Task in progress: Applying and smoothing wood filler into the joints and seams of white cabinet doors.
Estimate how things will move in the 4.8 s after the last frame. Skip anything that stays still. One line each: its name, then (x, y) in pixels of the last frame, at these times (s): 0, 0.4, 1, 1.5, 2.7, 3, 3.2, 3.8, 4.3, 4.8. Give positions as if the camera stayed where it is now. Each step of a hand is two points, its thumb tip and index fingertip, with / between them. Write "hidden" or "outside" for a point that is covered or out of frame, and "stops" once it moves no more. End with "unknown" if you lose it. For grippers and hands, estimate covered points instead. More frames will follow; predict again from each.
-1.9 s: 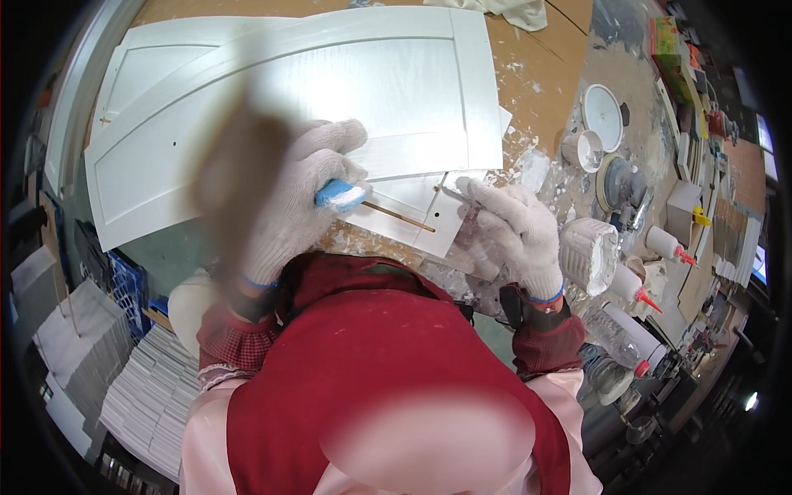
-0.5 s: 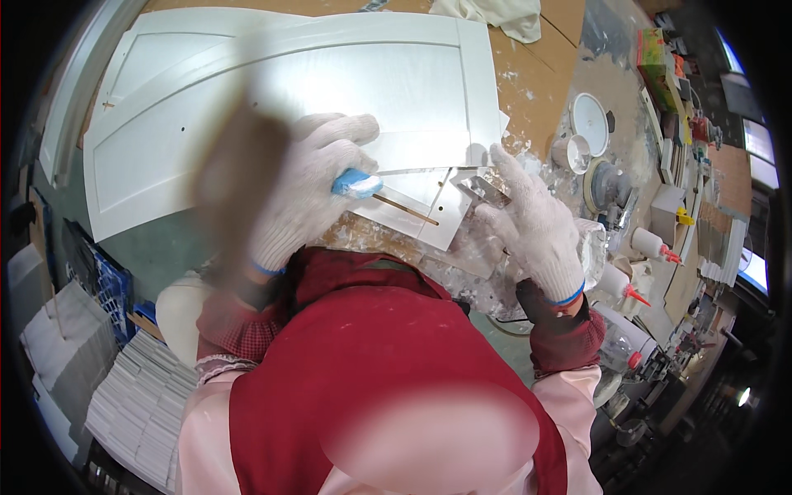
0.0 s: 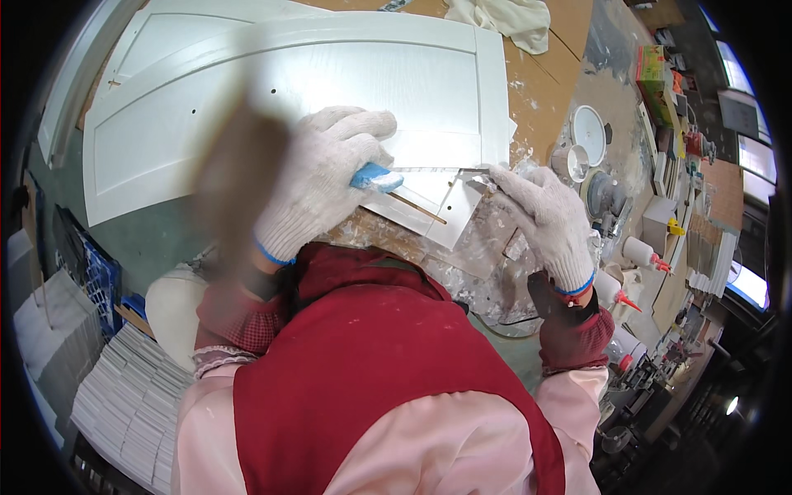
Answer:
white arched cabinet door: (299, 109) (299, 109) (301, 109) (298, 109) (336, 102) (333, 100) (331, 99) (333, 101) (328, 98) (316, 100)
blue-handled putty scraper: (376, 179) (378, 180) (376, 182) (377, 182) (355, 173) (349, 171) (349, 172) (342, 167) (346, 168) (363, 176)
thin metal blade: (475, 172) (466, 171) (463, 172) (467, 171) (558, 270) (570, 284) (569, 285) (566, 283) (543, 256) (508, 219)
left hand: (380, 173)/(376, 161) (381, 174)/(378, 160) (383, 172)/(373, 164) (383, 174)/(377, 163) (365, 175)/(359, 164) (372, 179)/(364, 168) (372, 172)/(368, 162) (366, 172)/(360, 162) (369, 174)/(364, 164) (373, 172)/(373, 161)
right hand: (498, 204)/(493, 169) (501, 185)/(482, 161) (504, 189)/(483, 169) (497, 198)/(485, 175) (542, 286)/(559, 272) (556, 288)/(579, 280) (550, 293)/(570, 286) (562, 294)/(556, 282) (512, 264)/(517, 249) (449, 219)/(489, 179)

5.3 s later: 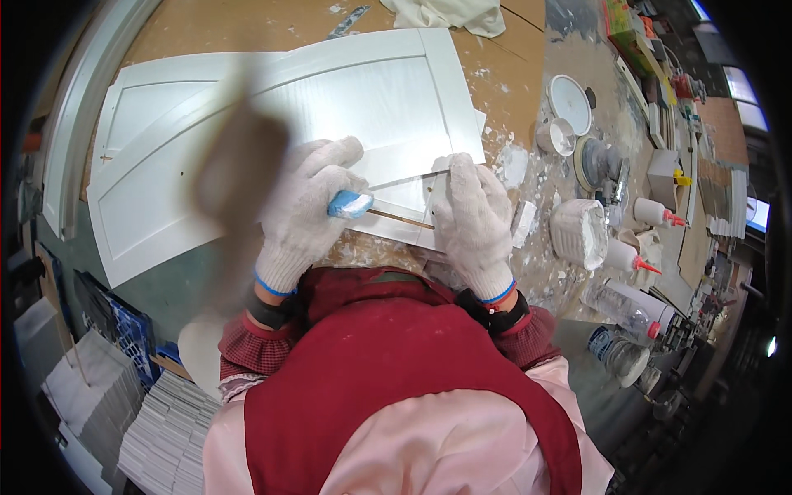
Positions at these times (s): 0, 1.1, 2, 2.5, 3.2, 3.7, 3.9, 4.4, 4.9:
white arched cabinet door: (282, 144) (284, 140) (282, 143) (279, 143) (283, 142) (279, 141) (279, 142) (274, 138) (259, 158)
blue-handled putty scraper: (350, 204) (350, 198) (350, 199) (351, 198) (351, 201) (351, 196) (350, 197) (343, 183) (446, 240)
thin metal blade: (436, 174) (410, 175) (438, 169) (443, 169) (444, 170) (450, 165) (461, 163) (481, 196) (498, 225)
left hand: (361, 197)/(355, 187) (361, 196)/(352, 181) (360, 193)/(353, 182) (361, 193)/(353, 182) (362, 194)/(358, 182) (358, 193)/(356, 179) (356, 193)/(354, 180) (356, 184)/(354, 170) (461, 278)/(480, 219)
right hand: (442, 190)/(449, 159) (441, 206)/(427, 173) (448, 180)/(458, 183) (460, 188)/(454, 169) (434, 173)/(475, 155) (449, 169)/(475, 143) (447, 172)/(475, 146) (494, 196)/(502, 173) (434, 262)/(434, 233)

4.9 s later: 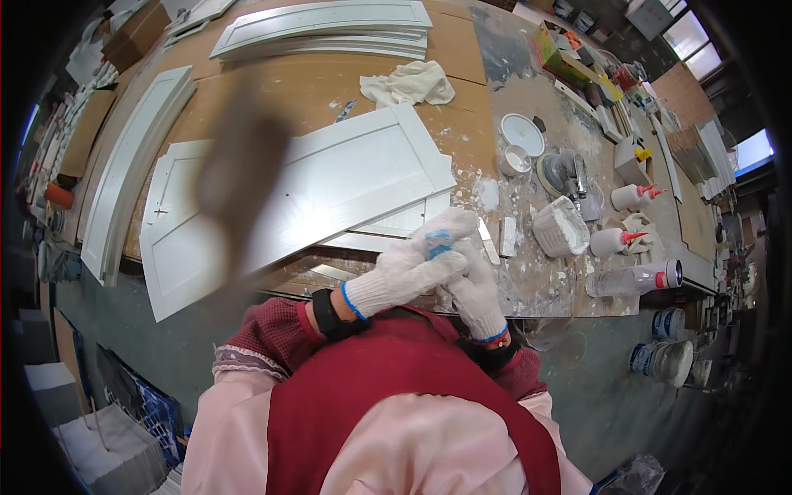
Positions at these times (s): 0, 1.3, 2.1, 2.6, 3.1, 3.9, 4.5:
blue-handled putty scraper: (438, 244) (522, 233) (462, 211) (448, 204) stops
left hand: (453, 261)/(459, 221) (339, 248)/(338, 205) (348, 245)/(341, 201) stops
right hand: (435, 266)/(430, 247) (520, 238)/(525, 221) (465, 219)/(467, 197) (451, 219)/(454, 189) (449, 213)/(452, 184) stops

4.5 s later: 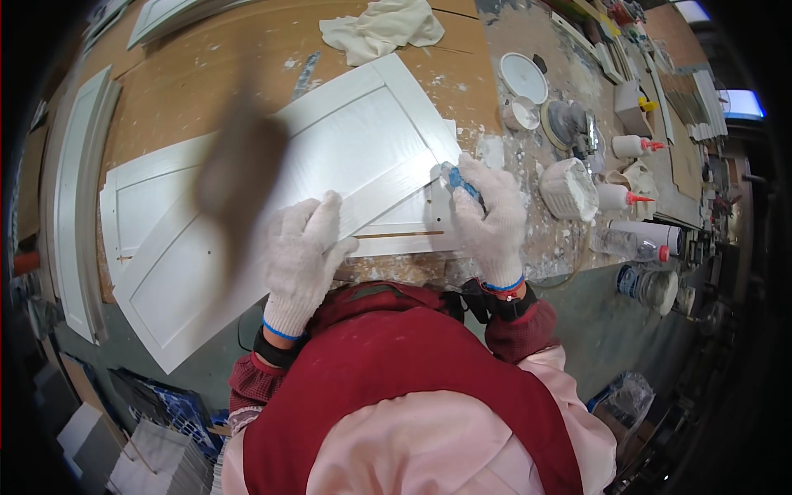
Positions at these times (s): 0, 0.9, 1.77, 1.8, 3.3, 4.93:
blue-handled putty scraper: (458, 181) (481, 192) (477, 191) (480, 193) (525, 209) (427, 70)
right hand: (465, 194)/(465, 160) (482, 202)/(483, 173) (477, 209)/(482, 175) (481, 209)/(486, 177) (523, 213)/(526, 194) (435, 69)/(427, 54)

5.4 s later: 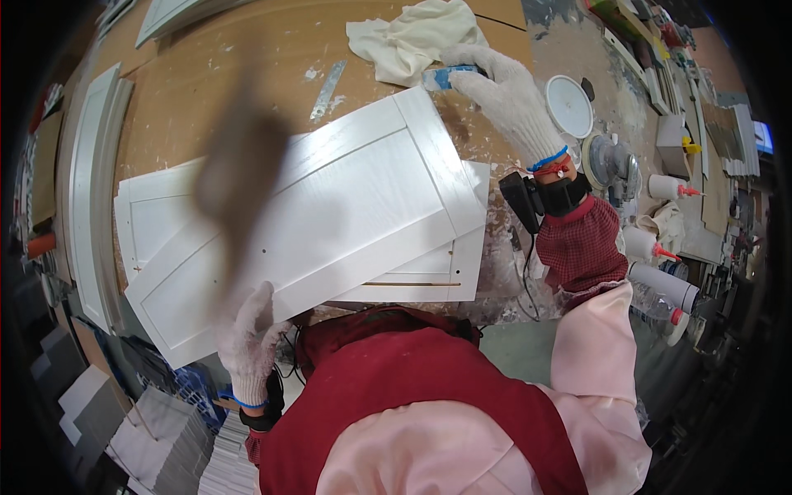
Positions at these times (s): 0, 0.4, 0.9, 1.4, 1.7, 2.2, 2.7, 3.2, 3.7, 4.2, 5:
blue-handled putty scraper: (447, 78) (448, 82) (463, 115) (475, 148) (475, 124) (473, 142) (474, 138) (481, 168) (497, 219) (494, 209) (431, 120)
right hand: (457, 77)/(449, 60) (456, 82)/(448, 62) (471, 115)/(462, 96) (485, 150)/(475, 126) (486, 125)/(476, 100) (481, 141)/(472, 117) (482, 142)/(466, 114) (493, 174)/(473, 148) (506, 226)/(491, 203) (501, 217)/(491, 189) (432, 127)/(430, 98)

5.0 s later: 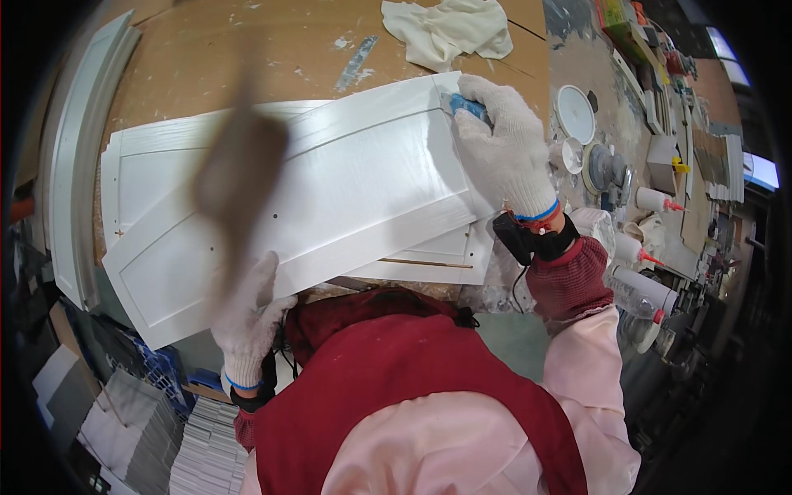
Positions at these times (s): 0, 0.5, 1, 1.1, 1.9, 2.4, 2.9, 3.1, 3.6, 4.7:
blue-handled putty scraper: (464, 106) (466, 102) (452, 70) (449, 70) (462, 93) (471, 129) (477, 128) (482, 139) (478, 142) (485, 164)
right hand: (465, 112)/(465, 86) (462, 101)/(464, 83) (446, 69)/(452, 59) (446, 71)/(451, 57) (460, 94)/(459, 79) (472, 133)/(471, 112) (479, 133)/(477, 110) (483, 142)/(480, 120) (480, 145)/(479, 121) (486, 169)/(481, 144)

